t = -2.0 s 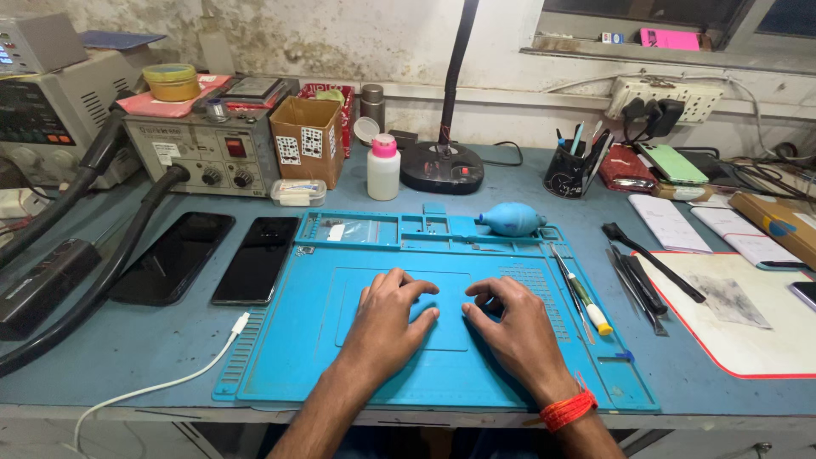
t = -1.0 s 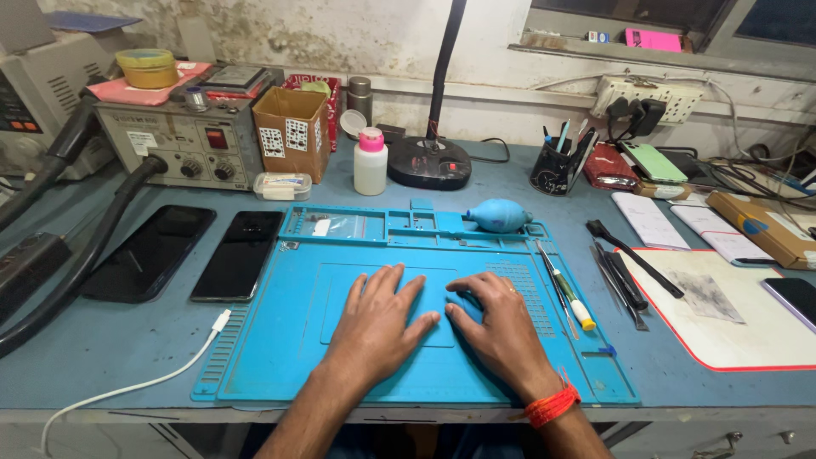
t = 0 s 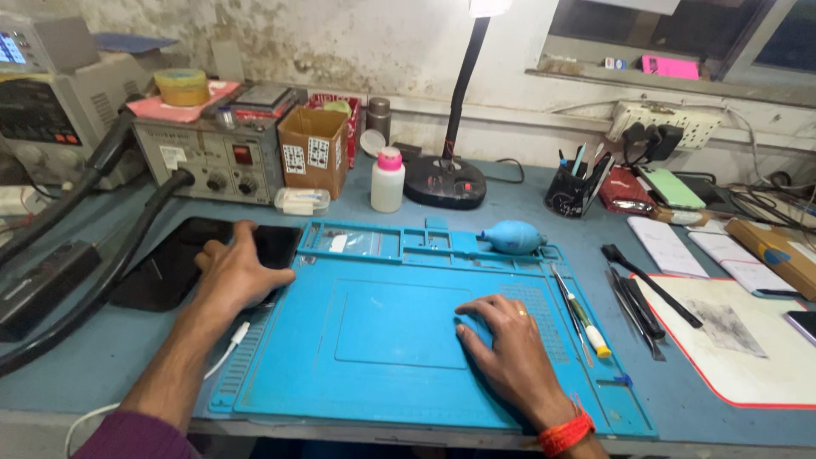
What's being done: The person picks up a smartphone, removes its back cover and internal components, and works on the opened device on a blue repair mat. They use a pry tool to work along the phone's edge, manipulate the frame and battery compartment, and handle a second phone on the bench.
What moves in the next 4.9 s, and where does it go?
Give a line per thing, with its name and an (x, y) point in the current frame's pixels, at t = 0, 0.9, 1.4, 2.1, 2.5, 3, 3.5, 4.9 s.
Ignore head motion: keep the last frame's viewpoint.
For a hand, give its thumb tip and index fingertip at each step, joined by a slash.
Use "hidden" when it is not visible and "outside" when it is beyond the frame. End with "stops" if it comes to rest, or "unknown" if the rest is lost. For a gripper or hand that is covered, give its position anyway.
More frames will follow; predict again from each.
grey-green smartphone with black screen: (270, 258) (432, 296) (424, 299) (289, 225) (265, 247) (250, 259) stops
black smartphone body with exposed battery: (171, 261) (171, 261) (171, 261) (171, 261) (171, 261) (188, 258) (191, 257) (448, 301)
left hand: (292, 276)/(244, 222) (424, 294)/(437, 281) (402, 288)/(417, 269) (326, 238)/(289, 196) (295, 259)/(266, 245) (225, 267)/(190, 237) (219, 274)/(181, 241) (435, 343)/(427, 275)
right hand: (460, 329)/(459, 312) (460, 322)/(453, 293) (458, 317)/(449, 293) (427, 329)/(423, 329) (433, 335)/(426, 332) (426, 336)/(419, 332) (426, 335)/(418, 330) (474, 331)/(497, 284)

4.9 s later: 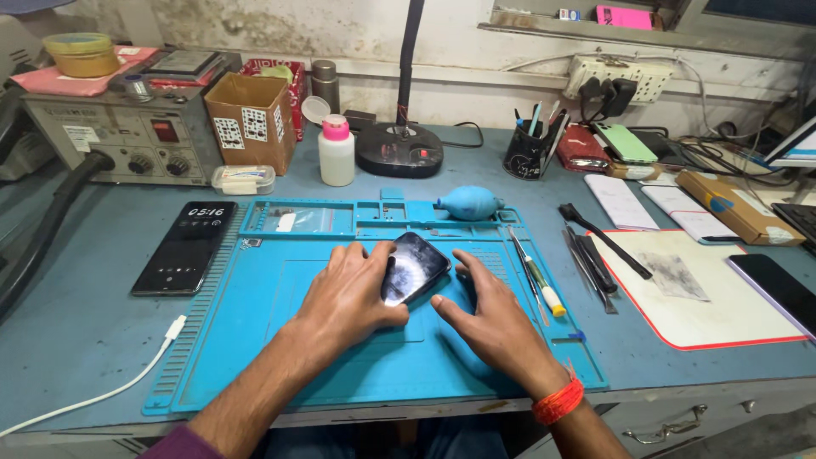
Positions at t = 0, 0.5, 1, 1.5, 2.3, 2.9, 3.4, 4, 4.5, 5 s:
black smartphone body with exposed battery: (402, 275) (394, 262) (324, 225) (323, 225) (325, 224) (310, 206) (337, 221) (377, 275) (390, 314) (397, 324)
left hand: (399, 317)/(387, 249) (385, 299)/(391, 235) (340, 256)/(309, 206) (346, 252)/(312, 221) (340, 254)/(314, 204) (326, 226)/(293, 184) (293, 209)/(349, 193) (310, 272)/(365, 242) (362, 359)/(355, 273) (363, 363)/(348, 265)
right hand: (437, 302)/(459, 252) (440, 303)/(459, 254) (440, 304)/(457, 257) (440, 304)/(455, 260) (440, 305)/(453, 266) (439, 305)/(451, 267) (446, 295)/(458, 259) (393, 339)/(413, 262) (443, 358)/(413, 285) (382, 295)/(377, 295)

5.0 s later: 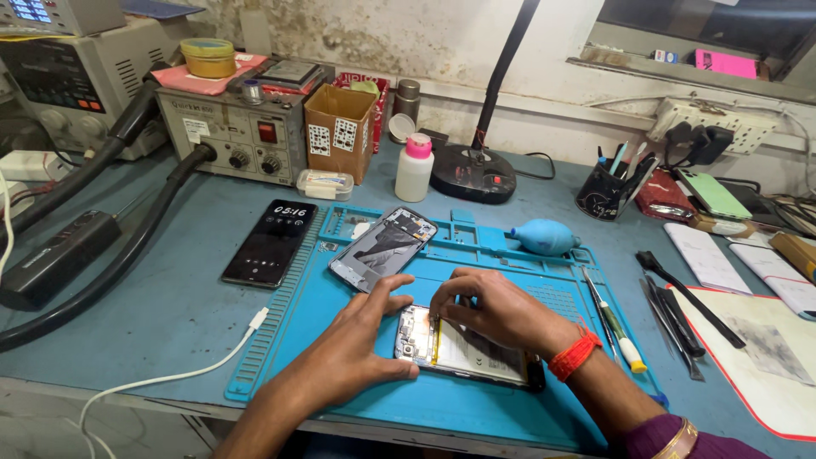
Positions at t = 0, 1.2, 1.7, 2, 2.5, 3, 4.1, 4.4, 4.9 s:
left hand: (414, 382)/(410, 280) (405, 379)/(399, 272) (407, 379)/(402, 274) (407, 378)/(404, 275) (406, 374)/(405, 276) (403, 373)/(406, 282) (405, 374)/(410, 286) (405, 375)/(410, 286) (398, 309)/(389, 260)
right hand: (439, 315)/(433, 314) (447, 291)/(434, 284) (445, 329)/(421, 323) (446, 335)/(422, 327) (491, 322)/(459, 280) (512, 396)/(528, 290) stops

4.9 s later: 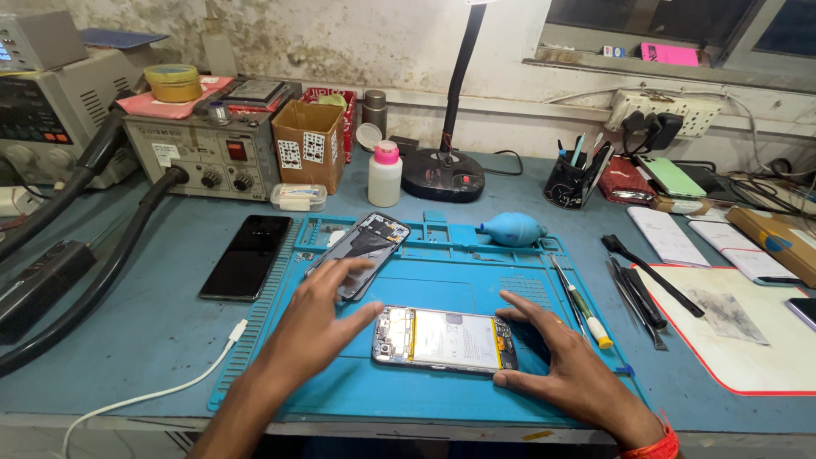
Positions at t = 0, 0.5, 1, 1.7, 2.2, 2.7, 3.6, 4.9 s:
black smartphone body with exposed battery: (444, 340) (444, 340) (444, 339) (444, 339) (448, 345) (448, 345) (446, 341) (447, 357)
dark phone midframe with black film: (361, 252) (364, 251) (354, 213) (336, 192) (382, 230) (476, 242) (531, 250) (446, 331)
left hand: (380, 312)/(368, 265) (370, 285)/(347, 229) (347, 237)/(330, 210) (306, 217)/(332, 192) (388, 282)/(365, 205) (482, 326)/(455, 217) (371, 354)/(389, 338) (381, 389)/(395, 295)
right hand: (496, 382)/(501, 284) (497, 382)/(501, 287) (496, 381)/(501, 287) (497, 382)/(502, 287) (506, 361)/(526, 274) (486, 346)/(524, 235) (542, 323)/(565, 258) (510, 391)/(493, 288)

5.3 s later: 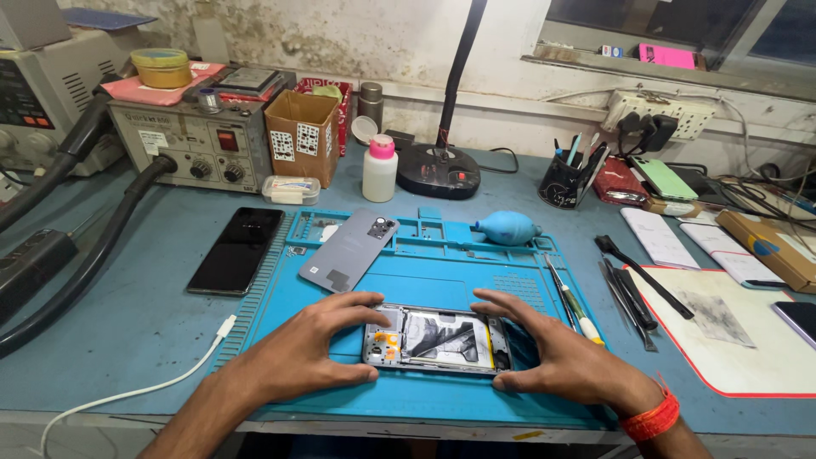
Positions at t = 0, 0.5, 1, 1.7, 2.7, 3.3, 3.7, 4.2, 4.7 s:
black smartphone body with exposed battery: (436, 344) (436, 342) (437, 340) (445, 337) (451, 311) (453, 310) (450, 310) (461, 309) (449, 302)
dark phone midframe with black film: (436, 339) (436, 338) (437, 336) (445, 329) (452, 306) (453, 305) (450, 304) (461, 300) (449, 287)
left hand: (369, 384)/(389, 324) (370, 376)/(393, 318) (379, 374)/(395, 324) (390, 357)/(396, 304) (407, 311)/(401, 271) (401, 315)/(413, 280) (397, 314)/(407, 289) (431, 307)/(437, 290) (433, 301)/(438, 285)
right hand: (498, 390)/(475, 288) (494, 386)/(478, 290) (491, 379)/(477, 290) (505, 360)/(486, 301) (506, 339)/(493, 298) (509, 330)/(492, 297) (516, 329)/(491, 296) (504, 324)/(488, 290) (476, 312)/(459, 284)

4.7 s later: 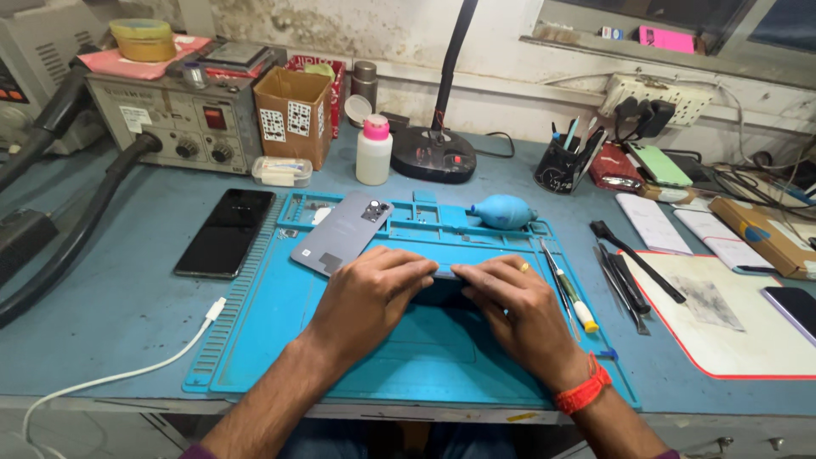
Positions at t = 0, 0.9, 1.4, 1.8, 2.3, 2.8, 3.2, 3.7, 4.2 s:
black smartphone body with exposed battery: (444, 286) (439, 286) (452, 267) (455, 288) (479, 300) (477, 306) (478, 306) (469, 320) (460, 303)
dark phone midframe with black film: (444, 272) (437, 272) (447, 251) (459, 266) (479, 297) (477, 302) (478, 302) (469, 316) (460, 294)
left hand: (427, 286)/(433, 269) (429, 279)/(427, 266) (402, 281)/(402, 250) (421, 296)/(422, 262) (440, 323)/(446, 280) (442, 320)/(449, 287) (443, 322)/(450, 289) (463, 332)/(466, 301) (436, 323)/(435, 287)
right hand: (471, 297)/(454, 268) (465, 293)/(443, 265) (489, 283)/(489, 267) (470, 307)/(470, 292) (524, 310)/(522, 278) (520, 318)/(518, 292) (515, 320)/(512, 284) (489, 329)/(481, 298) (539, 299)/(536, 272)

